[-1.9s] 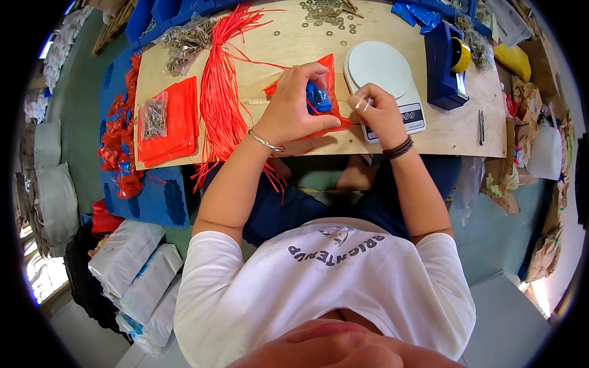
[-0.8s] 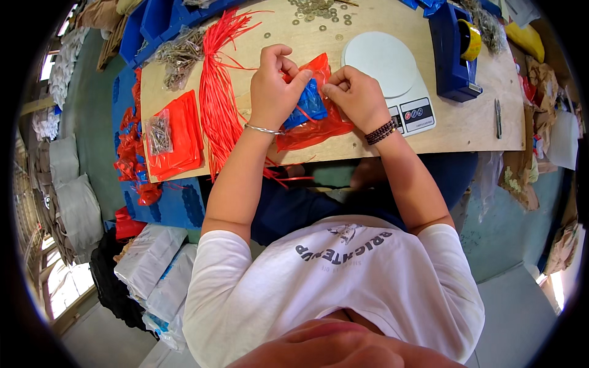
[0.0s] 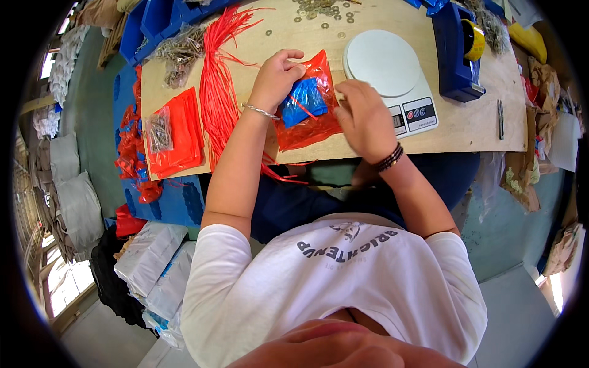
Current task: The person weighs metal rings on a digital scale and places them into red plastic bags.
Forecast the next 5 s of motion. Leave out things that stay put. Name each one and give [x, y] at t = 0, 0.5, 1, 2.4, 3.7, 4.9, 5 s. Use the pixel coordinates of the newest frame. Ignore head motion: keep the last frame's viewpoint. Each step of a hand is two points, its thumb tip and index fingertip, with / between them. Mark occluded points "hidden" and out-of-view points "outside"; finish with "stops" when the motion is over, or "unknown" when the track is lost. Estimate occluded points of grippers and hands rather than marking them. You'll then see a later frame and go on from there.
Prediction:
filled red bag with blue packet and red tie: [306, 104] [304, 104] [302, 105] [307, 105] [299, 110] [368, 53] [379, 50]
left hand: [304, 70]/[303, 58] [294, 61]/[296, 55] [309, 73]/[304, 70] [312, 69]/[307, 63] [278, 110]/[266, 116] [353, 91]/[320, 29] [361, 90]/[337, 31]
right hand: [340, 114]/[343, 90] [321, 137]/[329, 88] [311, 136]/[308, 92] [314, 133]/[317, 95] [313, 105]/[315, 64] [396, 79]/[406, 37] [406, 79]/[413, 44]

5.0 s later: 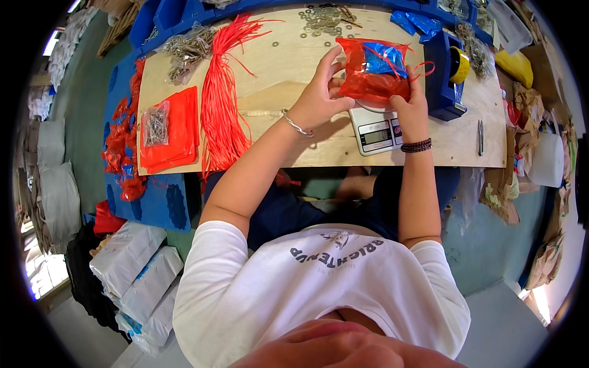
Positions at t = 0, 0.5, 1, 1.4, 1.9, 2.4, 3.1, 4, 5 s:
filled red bag with blue packet and red tie: [375, 70] [379, 71] [377, 71] [378, 71] [317, 124] [305, 150] [87, 136] hidden hidden
left hand: [355, 104]/[339, 49] [347, 104]/[344, 85] [351, 99]/[345, 95] [349, 96]/[338, 102] [311, 164]/[297, 168] [309, 169]/[322, 156] [76, 148]/[87, 127] [185, 127]/[182, 129] [282, 116]/[286, 110]
right hand: [396, 98]/[404, 67] [446, 121]/[447, 113] [443, 119]/[442, 112] [439, 115]/[439, 108] [344, 118]/[349, 90] [304, 155]/[301, 127] [346, 189]/[345, 170] [302, 138]/[300, 133] [294, 129]/[296, 123]

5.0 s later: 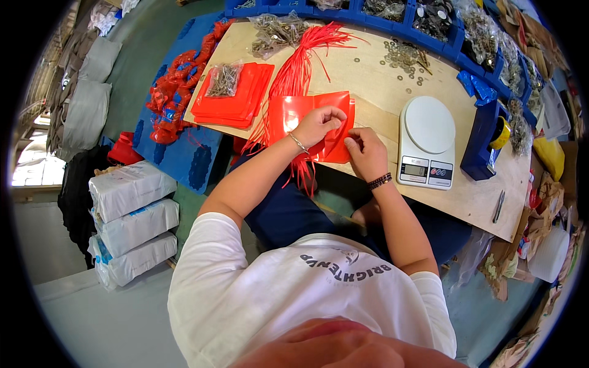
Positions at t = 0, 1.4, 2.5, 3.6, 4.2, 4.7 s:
red plastic bag: [329, 124] [329, 116] [343, 120] [347, 122] [348, 105] [347, 108]
clear packet of long brass screws: hidden hidden [292, 30] [436, 125] stops
left hand: [341, 125]/[345, 121] [357, 120]/[355, 114] [286, 20]/[287, 21] [411, 91]/[413, 85] [356, 117]/[354, 108] [355, 123]/[355, 116]
right hand: [349, 139]/[351, 135] [358, 143]/[359, 126] [357, 147]/[358, 142] [349, 142]/[353, 136] [351, 145]/[351, 133] [415, 156]/[419, 141]

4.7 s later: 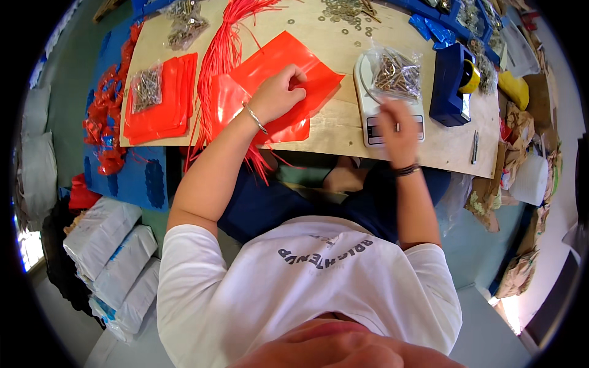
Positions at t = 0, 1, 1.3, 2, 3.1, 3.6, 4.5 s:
red plastic bag: [290, 75] [288, 73] [283, 66] [308, 72] [290, 64] [295, 68] [297, 73]
clear packet of long brass screws: [397, 74] [370, 87] [332, 110] [309, 75] hidden hidden hidden
clear packet of small brass hardware: hidden hidden hidden hidden outside [367, 11] [396, 72]
left hand: [302, 90]/[300, 82] [319, 94]/[317, 92] [314, 81]/[313, 76] [346, 119]/[345, 114] [308, 66]/[307, 64] [307, 63]/[306, 60] [319, 74]/[319, 72]
right hand: [381, 113]/[381, 96] [396, 96]/[390, 93] [349, 119]/[352, 112] [331, 83]/[324, 75] outside [417, 9]/outside [437, 123]/[434, 121]

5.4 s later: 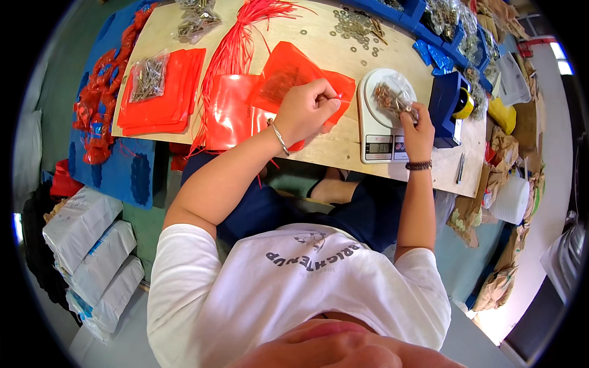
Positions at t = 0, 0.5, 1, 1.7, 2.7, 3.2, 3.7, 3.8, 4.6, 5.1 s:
red plastic bag: [299, 85] [292, 82] [301, 89] [308, 77] [316, 79] [312, 79] stops
clear packet of small brass hardware: [391, 99] [357, 105] hidden hidden hidden hidden hidden hidden hidden hidden
small clear packet of silver fittings: hidden hidden hidden hidden hidden hidden hidden [448, 36] [394, 100] [394, 101]
small clear packet of silver fittings: hidden hidden hidden hidden hidden hidden hidden hidden [434, 92] [331, 160]
left hand: [337, 103]/[332, 103] [339, 103]/[333, 103] [335, 126]/[329, 124] [313, 70]/[310, 71] [322, 71]/[319, 71] [321, 73]/[318, 73] [323, 73]/[320, 73] [324, 72]/[321, 73] [327, 83]/[323, 81] [330, 103]/[326, 100]
right hand: [402, 114]/[408, 105] [364, 115]/[364, 109] [324, 94]/[311, 85] [321, 110]/[328, 105] [478, 119]/[483, 115] [464, 36]/[463, 25] [445, 28]/[445, 22] [446, 34]/[446, 27] [413, 122]/[416, 103] [353, 167]/[339, 166]

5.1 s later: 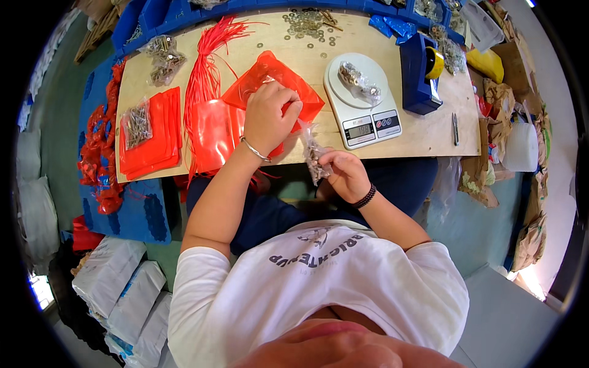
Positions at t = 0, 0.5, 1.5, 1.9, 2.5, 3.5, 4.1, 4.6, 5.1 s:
small clear packet of silver fittings: [359, 82] [359, 82] [359, 82] [348, 90] hidden hidden hidden hidden hidden
small clear packet of silver fittings: [315, 156] [306, 135] hidden hidden hidden hidden hidden hidden hidden
clear packet of black and white discs: hidden hidden hidden hidden hidden outside outside [353, 63] [357, 74]
left hand: [297, 104]/[293, 102] [301, 108]/[296, 107] [308, 119]/[301, 120] [311, 118]/[304, 119] [302, 111]/[297, 110] [306, 103]/[300, 106] [304, 100]/[302, 104] [307, 103]/[301, 105] [303, 113]/[297, 112]
right hand: [338, 157]/[324, 160] [320, 133]/[306, 127] [321, 130]/[318, 124] [359, 102]/[357, 90] [293, 126]/[283, 118] outside outside [394, 80]/[377, 74] [412, 121]/[406, 129]

